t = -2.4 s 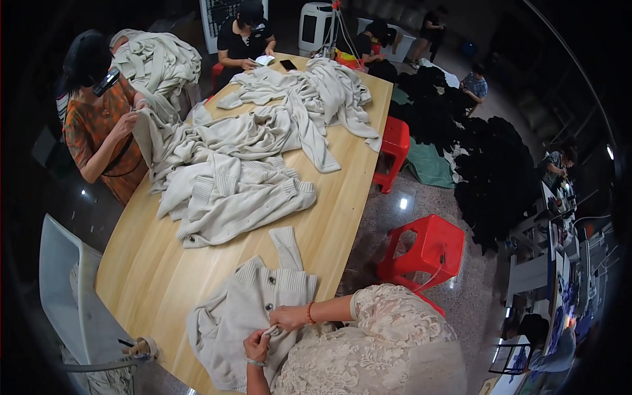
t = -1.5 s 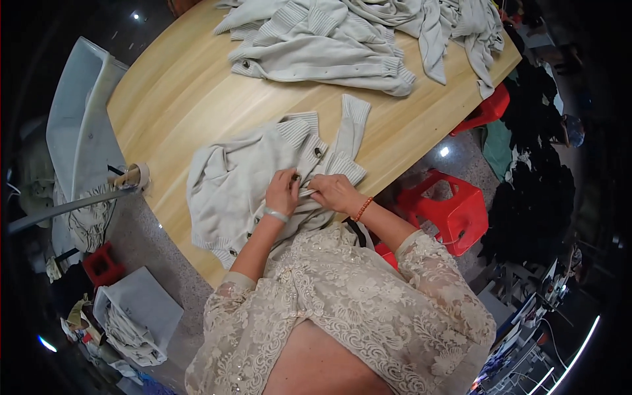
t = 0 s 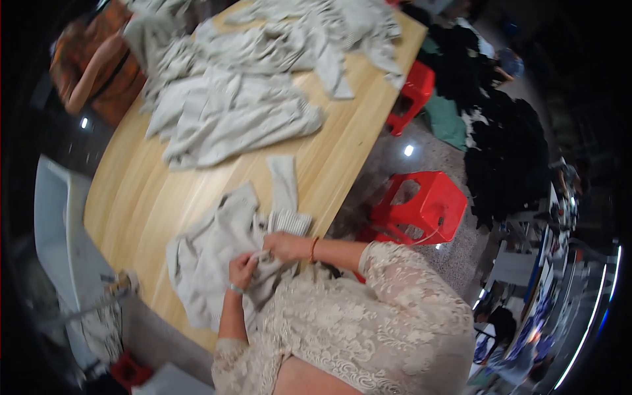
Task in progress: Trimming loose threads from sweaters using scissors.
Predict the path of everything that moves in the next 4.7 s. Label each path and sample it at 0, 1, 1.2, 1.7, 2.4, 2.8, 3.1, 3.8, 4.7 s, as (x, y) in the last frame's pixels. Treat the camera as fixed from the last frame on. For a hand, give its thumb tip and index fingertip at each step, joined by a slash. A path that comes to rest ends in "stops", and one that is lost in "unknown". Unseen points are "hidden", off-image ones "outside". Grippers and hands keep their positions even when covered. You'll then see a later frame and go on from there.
light grey buttoned cardigan: (227, 252) (232, 257) (228, 256) (225, 253) (224, 255) (224, 256) (231, 254) (211, 261) (104, 219)
left hand: (256, 259)/(260, 255) (267, 226)/(263, 222) (271, 225)/(269, 226) (275, 238)/(274, 230) (270, 239)/(272, 235) (269, 239)/(269, 237) (245, 270)/(228, 263) (258, 300)/(230, 280) (57, 251)/(60, 240)
right hand: (273, 253)/(270, 255) (285, 230)/(285, 225) (282, 233)/(280, 227) (281, 236)/(277, 228) (285, 233)/(279, 235) (274, 234)/(277, 239) (283, 202)/(285, 194) (235, 263)/(214, 247) (261, 189)/(260, 177)

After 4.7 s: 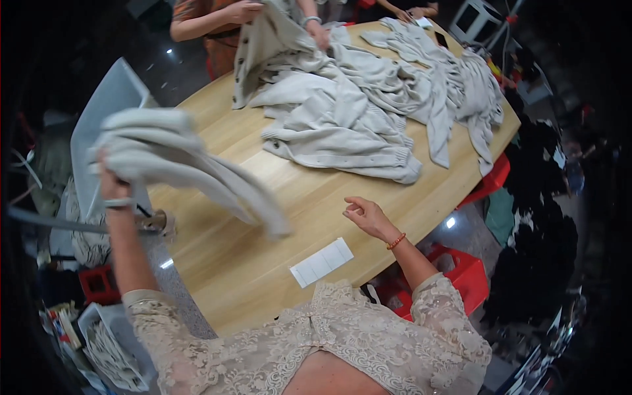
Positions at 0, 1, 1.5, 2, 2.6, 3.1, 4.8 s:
light grey buttoned cardigan: (173, 158) hidden hidden hidden hidden hidden (99, 178)
light grey buttoned cardigan: hidden (342, 204) (295, 279) (307, 270) (297, 266) (271, 246) (287, 229)
light grey buttoned cardigan: (336, 133) (290, 180) (263, 219) (256, 228) (247, 212) (242, 179) (188, 243)
light grey buttoned cardigan: hidden hidden (340, 160) (335, 140) (383, 131) stops
left hand: (103, 159)/(113, 150) (276, 247)/(261, 223) (223, 278)/(207, 262) (265, 292)/(252, 272) (246, 260)/(227, 242) (192, 183)/(177, 172) (202, 324)/(197, 282)
right hand: (345, 213)/(346, 200) (291, 278)/(291, 272) (310, 235)/(312, 209) (343, 141)/(342, 147) (341, 200)/(333, 180) (338, 229)/(327, 218) (292, 113)/(295, 75)

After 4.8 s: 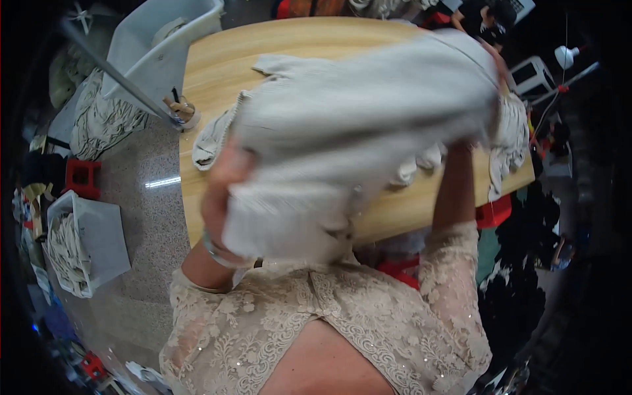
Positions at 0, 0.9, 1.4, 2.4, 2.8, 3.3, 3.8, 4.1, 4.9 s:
light grey buttoned cardigan: (351, 128) (298, 158) (295, 143) (293, 166) stops
red air blow gun: hidden hidden hidden hidden hidden (451, 304) (429, 315) (437, 302) (392, 235)
left hand: (236, 168)/(255, 124) (277, 252)/(284, 235) (249, 223)/(244, 192) (220, 219)/(226, 222) (221, 214)/(218, 207) (331, 214)/(340, 192) (327, 209)/(337, 187) (318, 203)/(330, 179) (358, 207)/(365, 212)
right hand: (380, 54)/(398, 27) (319, 243)/(308, 218) (324, 205)/(318, 193) (376, 188)/(376, 182) (387, 185)/(390, 178) (417, 248)/(424, 244) (413, 313)/(410, 317) (417, 301)/(411, 302) (367, 255)/(380, 236)

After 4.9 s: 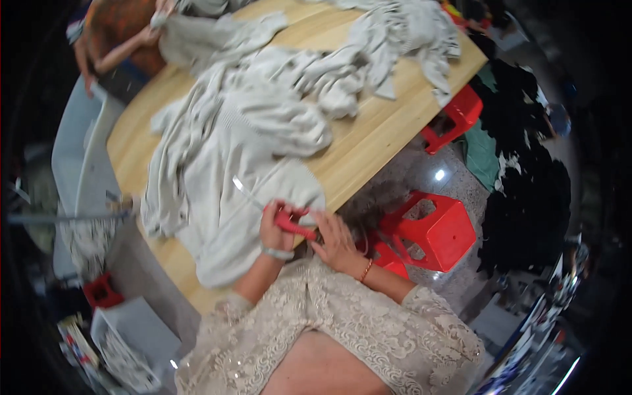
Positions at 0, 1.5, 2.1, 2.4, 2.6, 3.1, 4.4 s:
red air blow gun: (290, 223) (322, 172) (300, 192) (276, 205) (236, 229) (286, 207) (197, 92)
left hand: (277, 202)/(287, 203) (321, 185)/(311, 165) (281, 214)/(264, 198) (280, 217)/(263, 202) (283, 216)/(268, 199) (281, 216)/(265, 201) (178, 238)/(173, 225)
right hand: (317, 240)/(316, 216) (345, 182)/(346, 175) (334, 191)/(320, 186) (312, 201)/(306, 197) (276, 225)/(272, 217) (317, 210)/(319, 201) (237, 95)/(240, 93)

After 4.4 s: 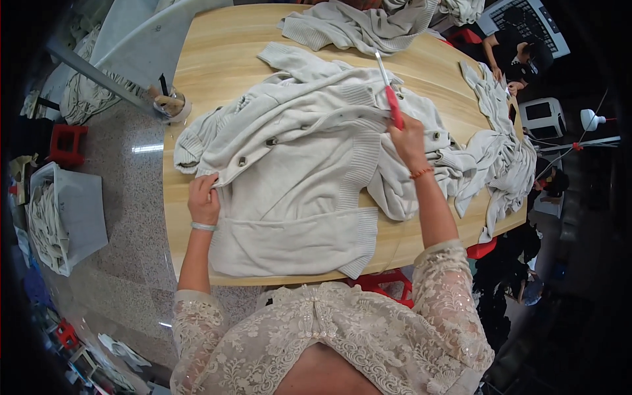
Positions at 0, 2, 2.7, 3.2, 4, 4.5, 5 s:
light grey buttoned cardigan: (291, 183) (295, 171) (285, 172) (286, 168) (290, 185) (296, 179) (297, 186)
red air blow gun: (393, 105) (309, 261) (330, 263) (341, 264) (345, 266) (344, 262) (369, 266)
left hand: (210, 190)/(216, 175) (259, 237)/(255, 233) (264, 228)/(260, 227) (259, 221)/(259, 221) (290, 235)/(285, 226) (292, 231)/(291, 229) (321, 235)/(321, 229)
right hand: (391, 123)/(393, 122) (317, 270)/(321, 260) (342, 267)/(338, 260) (351, 271)/(348, 263) (352, 271)/(349, 263) (350, 271)/(353, 264) (372, 275)/(376, 267)

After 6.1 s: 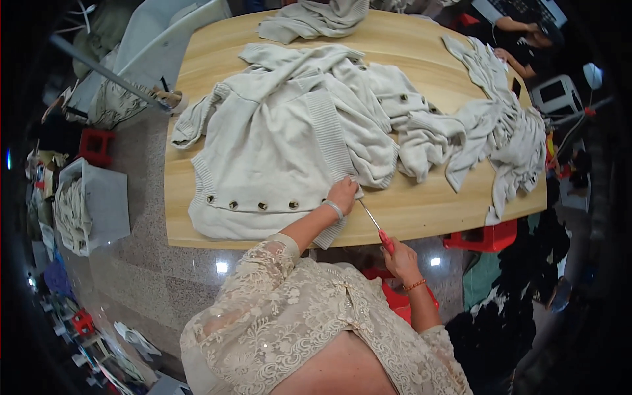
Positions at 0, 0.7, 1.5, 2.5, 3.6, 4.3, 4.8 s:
light grey buttoned cardigan: (269, 158) (277, 165) (277, 186) (267, 201) stops
light grey buttoned cardigan: (195, 120) (195, 120) (228, 102) (165, 44) (263, 132) (276, 159) (275, 163)
red air blow gun: (386, 242) (379, 221) (288, 112) (259, 59) (368, 120) (354, 157) (343, 151)
left hand: (352, 198)/(354, 189) (266, 127)/(250, 111) (241, 135)/(235, 117) (99, 14)/outside (161, 147)/(160, 129) (216, 193)/(224, 175) (217, 206)/(216, 182)
right hand: (384, 249)/(388, 244) (384, 225)/(384, 208) (288, 125)/(295, 122) (248, 83)/(267, 73) (365, 154)/(374, 124) (352, 177)/(359, 164) (343, 174)/(349, 160)

